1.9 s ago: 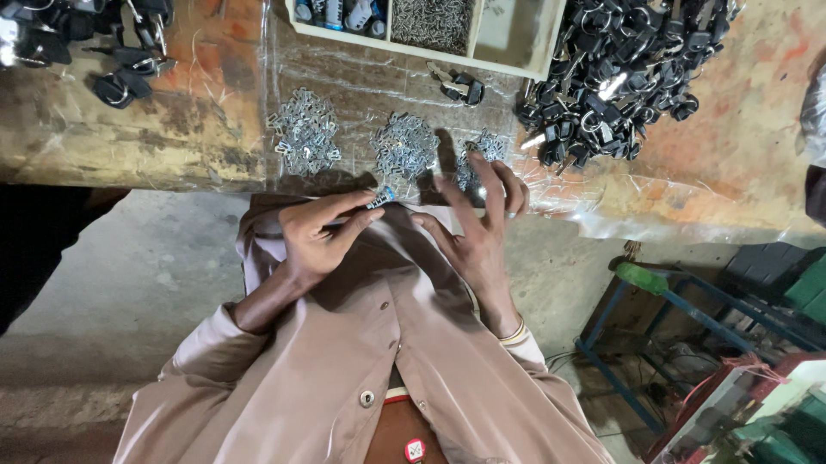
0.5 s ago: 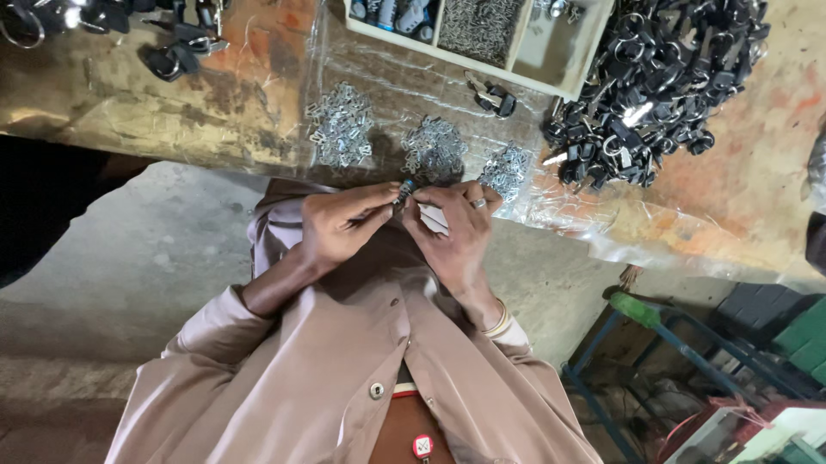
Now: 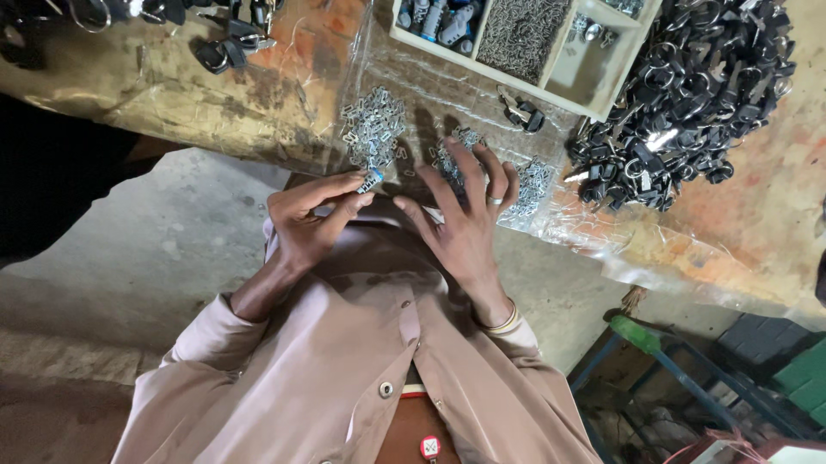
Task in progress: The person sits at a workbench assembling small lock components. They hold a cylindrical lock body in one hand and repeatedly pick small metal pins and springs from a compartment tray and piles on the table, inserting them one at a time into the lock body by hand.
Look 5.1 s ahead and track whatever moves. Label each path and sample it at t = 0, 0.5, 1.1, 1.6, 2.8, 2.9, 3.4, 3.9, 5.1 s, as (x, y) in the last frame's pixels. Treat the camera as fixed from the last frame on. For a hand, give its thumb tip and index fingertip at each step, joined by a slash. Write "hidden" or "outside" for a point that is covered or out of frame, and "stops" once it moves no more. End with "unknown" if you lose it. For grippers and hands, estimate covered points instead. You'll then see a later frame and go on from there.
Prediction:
silver lock cylinder with blue end: (370, 180) (422, 195) (430, 197) (436, 210) (425, 195) (426, 195) (427, 204) (425, 204) (408, 193)
left hand: (361, 197)/(355, 177) (408, 209)/(410, 188) (414, 210)/(420, 191) (422, 222)/(427, 207) (413, 207)/(416, 188) (414, 210)/(416, 189) (407, 217)/(415, 203) (409, 216)/(414, 200) (396, 206)/(396, 186)
right hand: (399, 200)/(414, 169) (466, 199)/(469, 196) (439, 207)/(463, 194) (472, 218)/(485, 201) (448, 218)/(450, 209) (444, 214)/(450, 203) (429, 220)/(443, 213) (433, 219)/(449, 212) (435, 219)/(436, 209)

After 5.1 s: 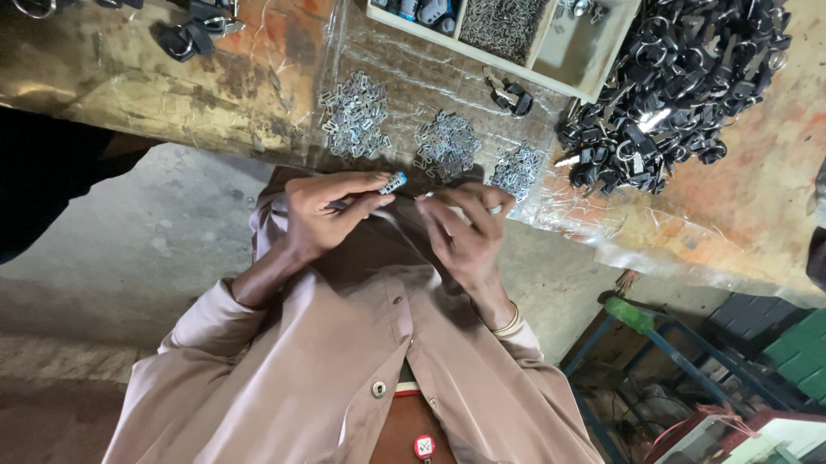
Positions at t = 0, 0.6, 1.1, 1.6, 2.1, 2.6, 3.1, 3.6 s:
silver lock cylinder with blue end: (394, 183) (407, 185) (399, 180) (382, 173) (397, 178) (411, 202) (407, 189) (425, 184)
black-headed keys on a ring: (511, 98) (511, 98) (511, 98) (511, 98) (511, 98) (511, 98) (539, 125) (452, 203)
left hand: (382, 197)/(380, 176) (390, 199)/(395, 179) (384, 195)/(385, 179) (369, 186)/(368, 169) (388, 195)/(383, 174) (398, 222)/(407, 208) (402, 191)/(405, 172) (413, 196)/(418, 177)
right hand: (422, 209)/(422, 200) (412, 198)/(431, 184) (403, 199)/(405, 180) (416, 195)/(422, 184) (405, 191)/(416, 184) (405, 218)/(422, 202) (523, 128)/(545, 121) (444, 212)/(463, 196)

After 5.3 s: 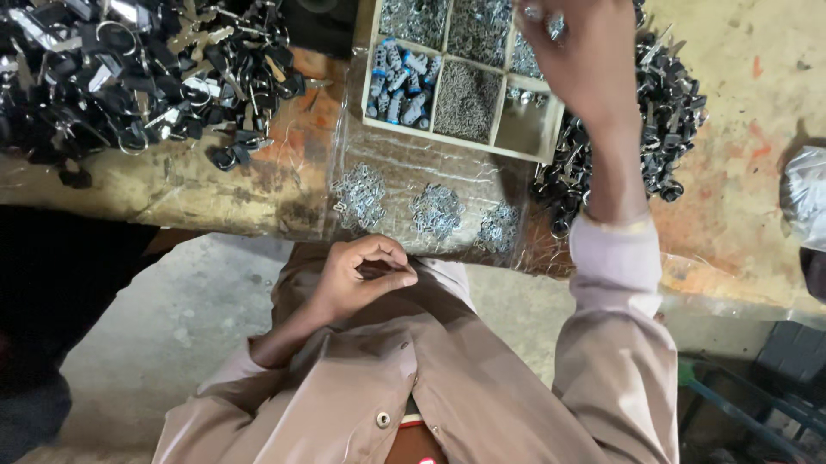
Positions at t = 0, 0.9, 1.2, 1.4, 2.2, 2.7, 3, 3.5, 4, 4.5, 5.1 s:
silver lock cylinder with blue end: hidden hidden hidden hidden (418, 108) (465, 97) (461, 92) (462, 95) (460, 101) stops
black-headed keys on a ring: hidden hidden (616, 202) (591, 195) (484, 172) stops
left hand: (409, 278)/(403, 264) (418, 112)/(408, 108) (420, 122)/(420, 99) (422, 121)/(431, 101) (429, 118)/(428, 100) (454, 109)/(461, 87) (453, 105)/(456, 82) (455, 107)/(457, 72) (455, 112)/(452, 94) stops
right hand: (527, 11)/(531, 11) (570, 192)/(578, 184) (614, 189)/(623, 179) (593, 188)/(615, 171) (508, 146)/(509, 136) (485, 112)/(485, 98) (484, 92)/(495, 89) (481, 94)/(479, 91) (472, 97)/(471, 90) (471, 98)/(467, 94) (465, 99)/(463, 91)

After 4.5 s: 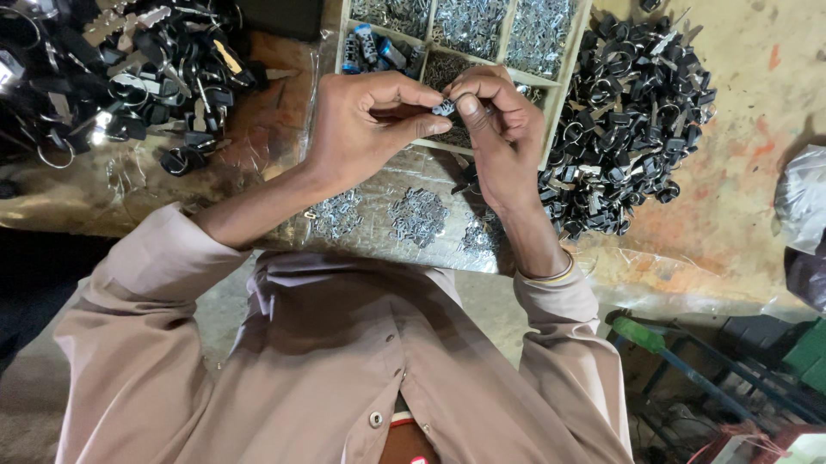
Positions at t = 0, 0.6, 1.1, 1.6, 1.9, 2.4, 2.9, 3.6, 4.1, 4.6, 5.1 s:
silver lock cylinder with blue end: (444, 108) (439, 111) (436, 110) (446, 99) (446, 101) (442, 108) (444, 105) (448, 100) (441, 103) (444, 95) (380, 150)
left hand: (439, 121)/(436, 100) (438, 120)/(436, 96) (438, 118)/(435, 99) (433, 111)/(436, 86) (432, 107)/(436, 85) (435, 115)/(434, 96) (430, 113)/(432, 96) (430, 110)/(427, 98) (431, 112)/(429, 98) (431, 104)/(429, 89) (364, 162)/(352, 147)
right hand: (458, 103)/(454, 98) (452, 104)/(449, 95) (448, 107)/(444, 100) (454, 116)/(466, 98) (469, 100)/(474, 91) (453, 105)/(452, 94) (461, 106)/(455, 92) (466, 106)/(472, 97) (457, 104)/(459, 92) (480, 193)/(487, 174) (366, 268)/(373, 226)

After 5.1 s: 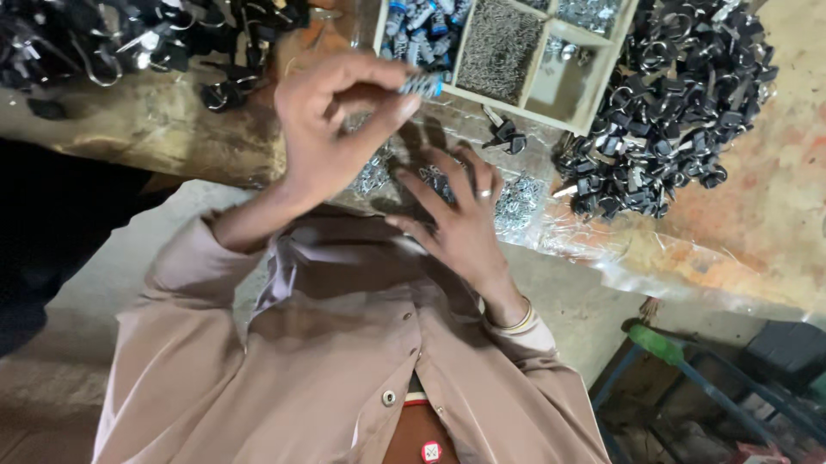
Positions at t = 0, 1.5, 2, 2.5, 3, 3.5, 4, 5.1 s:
silver lock cylinder with blue end: (423, 85) (383, 205) (374, 204) (412, 214) stops
left hand: (405, 98)/(396, 78) (371, 219)/(370, 201) (368, 219)/(364, 202) (401, 226)/(401, 208) stops
right hand: (394, 222)/(405, 179) (407, 213)/(394, 195) (412, 231)/(403, 216) (456, 216)/(459, 208) (430, 224)/(436, 215) (443, 220)/(448, 212) (424, 225)/(444, 209) (462, 246)/(463, 235)

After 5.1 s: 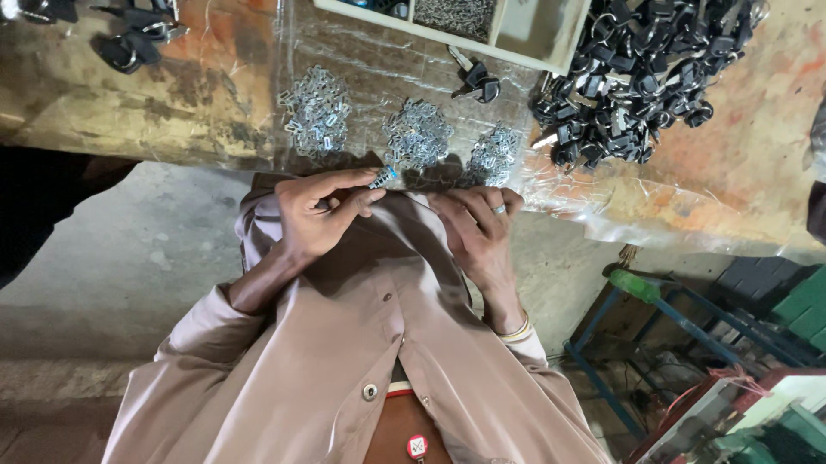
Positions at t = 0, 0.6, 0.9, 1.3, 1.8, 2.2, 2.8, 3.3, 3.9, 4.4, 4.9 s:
silver lock cylinder with blue end: (385, 178) (386, 178) (386, 179) (364, 174) (379, 178) (387, 185) (368, 174) (371, 177) (336, 173) (370, 175) (386, 193)
left hand: (368, 192)/(369, 176) (372, 194)/(372, 174) (371, 196)/(373, 179) (348, 186)/(350, 171) (371, 195)/(365, 175) (371, 203)/(372, 187) (356, 186)/(355, 171) (354, 193)/(357, 177) (322, 190)/(319, 175) (361, 191)/(356, 172) (367, 204)/(370, 194)
right hand: (438, 209)/(437, 198) (395, 188)/(412, 177) (391, 194)/(392, 181) (397, 202)/(389, 188) (396, 193)/(397, 185) (392, 201)/(400, 193) (399, 195)/(403, 187) (375, 195)/(389, 179) (377, 187)/(386, 182) (388, 189)/(380, 176) (381, 208)/(392, 186)

